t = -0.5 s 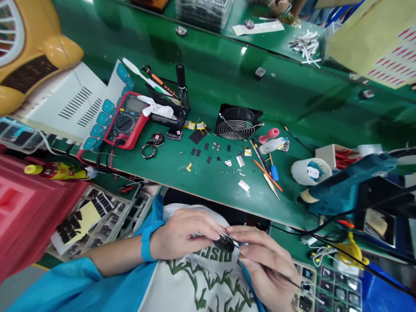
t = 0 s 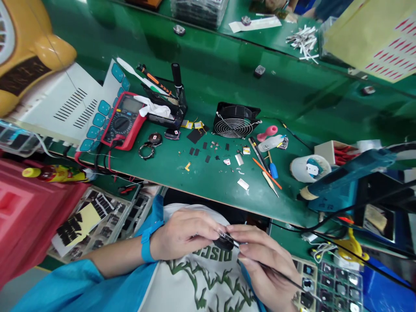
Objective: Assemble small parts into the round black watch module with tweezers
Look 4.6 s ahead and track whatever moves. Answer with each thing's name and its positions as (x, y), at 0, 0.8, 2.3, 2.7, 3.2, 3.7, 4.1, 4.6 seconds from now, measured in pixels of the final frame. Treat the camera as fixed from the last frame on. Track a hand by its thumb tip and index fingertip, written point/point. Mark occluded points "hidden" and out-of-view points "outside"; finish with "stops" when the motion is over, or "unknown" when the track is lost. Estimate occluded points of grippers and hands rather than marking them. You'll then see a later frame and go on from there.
round black watch module: (224, 240) (222, 240) (220, 232) (221, 229) (222, 240) (219, 235) (216, 234) (215, 193)
black tweezers: (273, 270) (271, 239) (276, 238) (264, 243) (242, 273) (237, 288) (237, 286) (231, 199)
left hand: (215, 241)/(218, 240) (214, 242)/(218, 242) (211, 230)/(217, 232) (212, 226)/(224, 212) (213, 236)/(221, 242) (213, 243)/(214, 244) (211, 240)/(217, 238) (213, 194)/(214, 190)
right hand: (240, 259)/(241, 251) (250, 232)/(251, 233) (258, 239)/(256, 235) (247, 246)/(244, 242) (225, 249)/(224, 234) (223, 248)/(222, 240) (222, 250)/(219, 239) (222, 197)/(226, 190)

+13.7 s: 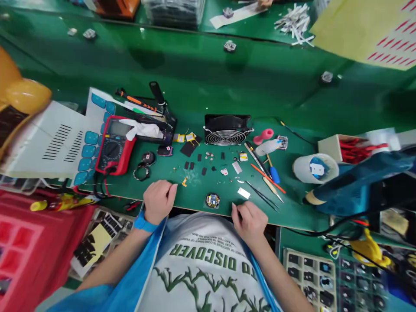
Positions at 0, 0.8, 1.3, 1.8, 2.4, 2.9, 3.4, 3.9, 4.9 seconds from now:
round black watch module: (213, 201) (213, 201) (213, 201) (229, 248) (229, 255) (226, 252) (222, 256) (212, 253) (208, 241)
left hand: (176, 185)/(171, 195) (177, 190)/(171, 199) (215, 210)/(217, 196) (225, 255)/(225, 229) (222, 258)/(217, 256) (218, 255)/(217, 250) (212, 259)/(219, 259) (209, 250)/(217, 248) (206, 244)/(203, 242)
right hand: (233, 205)/(238, 217) (233, 205)/(238, 214) (230, 213)/(231, 215) (226, 250)/(236, 259) (228, 263)/(237, 267) (226, 255)/(231, 258) (231, 254)/(228, 253) (216, 254)/(215, 254) (214, 244)/(217, 241)

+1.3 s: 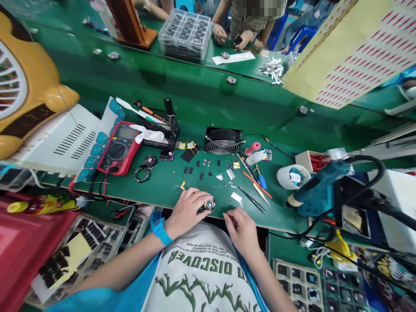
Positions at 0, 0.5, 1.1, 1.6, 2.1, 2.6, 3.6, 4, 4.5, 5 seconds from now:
round black watch module: (209, 204) (225, 239) (225, 245) (223, 242) (220, 243) (210, 244) (206, 236) (200, 209) (203, 208) (203, 207)
left hand: (210, 213)/(213, 199) (222, 244)/(222, 223) (219, 247)/(214, 248) (216, 246)/(215, 241) (211, 245)/(218, 244) (207, 243)/(214, 241) (203, 240)/(200, 238) (186, 202)/(184, 198) (179, 193)/(178, 191) (176, 191)/(174, 194)
right hand: (224, 215)/(225, 218) (222, 243)/(231, 254) (224, 253)/(231, 261) (223, 247)/(227, 249) (226, 247)/(225, 242) (214, 247)/(212, 246) (211, 238)/(213, 239) (203, 209)/(205, 210) (212, 209)/(214, 204) (213, 208)/(213, 207)

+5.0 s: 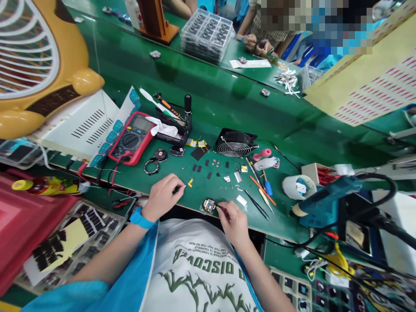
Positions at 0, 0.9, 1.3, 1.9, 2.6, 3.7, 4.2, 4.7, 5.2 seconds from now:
round black watch module: (209, 205) (211, 206) (211, 208) (209, 206) (218, 217) (226, 243) (226, 245) stops
left hand: (183, 187)/(182, 190) (211, 215)/(204, 212) (211, 215)/(201, 213) (209, 215)/(202, 212) (216, 227)/(215, 222) (219, 257)/(222, 247) (221, 260)/(221, 246) (224, 265)/(214, 252) (224, 267)/(213, 251)
right hand: (219, 207)/(218, 207) (220, 209)/(216, 206) (218, 212)/(213, 207) (218, 212)/(214, 208) (221, 222)/(223, 218) (233, 241)/(232, 252) (234, 244)/(234, 256) stops

